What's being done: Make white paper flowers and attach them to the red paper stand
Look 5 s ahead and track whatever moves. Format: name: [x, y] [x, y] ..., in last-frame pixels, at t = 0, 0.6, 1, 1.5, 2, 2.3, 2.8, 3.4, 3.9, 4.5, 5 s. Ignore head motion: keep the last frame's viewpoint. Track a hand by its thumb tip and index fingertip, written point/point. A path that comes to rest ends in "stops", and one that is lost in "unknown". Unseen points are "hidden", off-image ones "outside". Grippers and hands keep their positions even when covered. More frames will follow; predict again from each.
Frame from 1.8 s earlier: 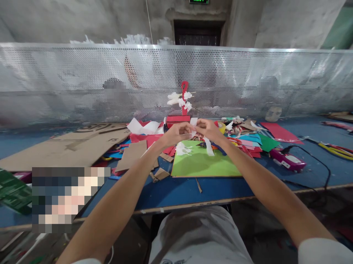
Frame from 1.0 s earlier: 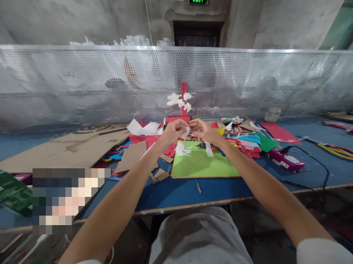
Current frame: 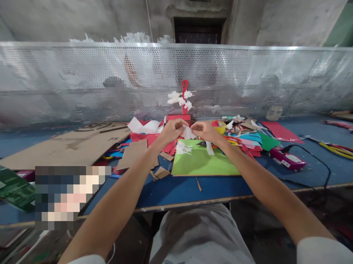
left hand: [186, 128]/[189, 127] [188, 127]/[186, 125] [189, 130]/[189, 127] [186, 132]/[188, 131] [187, 132]/[187, 133] [191, 134]/[188, 135] [191, 133]/[188, 134] stops

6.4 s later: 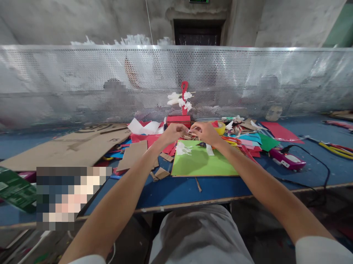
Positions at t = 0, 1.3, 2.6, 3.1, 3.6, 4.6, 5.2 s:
white tissue paper strip: [189, 132] [189, 132] [190, 131] [189, 132] [188, 132] [183, 144] hidden
left hand: [189, 132]/[189, 134] [188, 134]/[188, 135] [189, 133]/[187, 134] [187, 134]/[188, 134] [187, 134]/[187, 135] [180, 144]/[180, 144] [183, 139]/[180, 138]
right hand: [190, 130]/[190, 131] [191, 131]/[190, 133] [197, 120]/[194, 130] [191, 130]/[191, 133] [191, 130]/[191, 133] [196, 130]/[200, 133] [202, 140]/[204, 138]

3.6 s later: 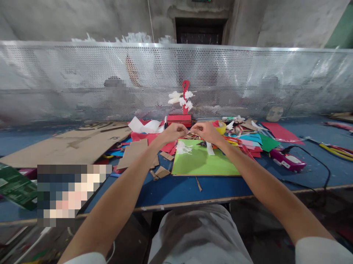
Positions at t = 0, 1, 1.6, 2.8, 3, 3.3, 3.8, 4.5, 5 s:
white tissue paper strip: [189, 131] [184, 143] hidden hidden hidden hidden hidden hidden hidden
white tissue paper strip: [210, 149] [210, 149] [211, 148] [190, 130] [190, 132] [190, 130] [190, 134] [193, 134] [195, 132]
left hand: [188, 133]/[187, 135] [181, 143]/[181, 143] [183, 138]/[180, 137] [192, 129]/[191, 126] [190, 128]/[189, 128] [187, 127]/[185, 127] [190, 134]/[189, 134] [190, 135]/[187, 136] [188, 138]/[188, 138]
right hand: [191, 130]/[192, 132] [197, 129]/[200, 132] [203, 140]/[204, 138] [193, 134]/[194, 127] [192, 138]/[191, 130] [193, 132]/[193, 132] [192, 134]/[192, 134] [191, 138]/[188, 134] [191, 135]/[190, 133]

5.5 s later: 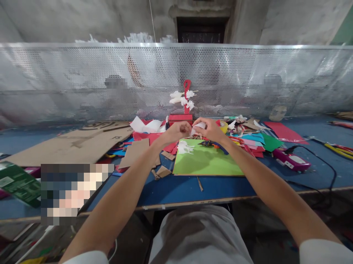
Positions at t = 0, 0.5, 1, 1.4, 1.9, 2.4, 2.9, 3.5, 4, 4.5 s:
white tissue paper strip: [198, 128] [196, 128] [197, 122] [197, 126] [188, 133] stops
left hand: [192, 135]/[191, 133] [193, 135]/[193, 129] [194, 136]/[193, 129] [195, 135]/[196, 133] [192, 129]/[190, 127] [189, 127]/[190, 126] [189, 128]/[188, 127] [188, 130]/[189, 131] [188, 132]/[189, 133] [188, 134]/[189, 134]

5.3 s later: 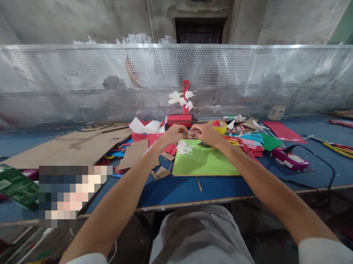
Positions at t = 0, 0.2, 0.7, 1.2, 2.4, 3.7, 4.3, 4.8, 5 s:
right hand: [192, 133]/[190, 133] [191, 133]/[190, 132] [192, 131]/[190, 133] [193, 130]/[192, 133] [192, 126]/[198, 134] [190, 134]/[190, 132] [192, 133]/[192, 136] [193, 131]/[192, 131] [193, 130]/[192, 131]

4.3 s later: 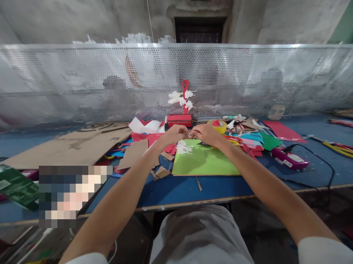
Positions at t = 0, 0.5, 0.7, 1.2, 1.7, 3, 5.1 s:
right hand: [192, 132]/[192, 136] [192, 131]/[192, 131] [193, 130]/[192, 131] [193, 128]/[193, 133] [193, 126]/[197, 130] [191, 133]/[192, 131] [218, 134]/[217, 133]

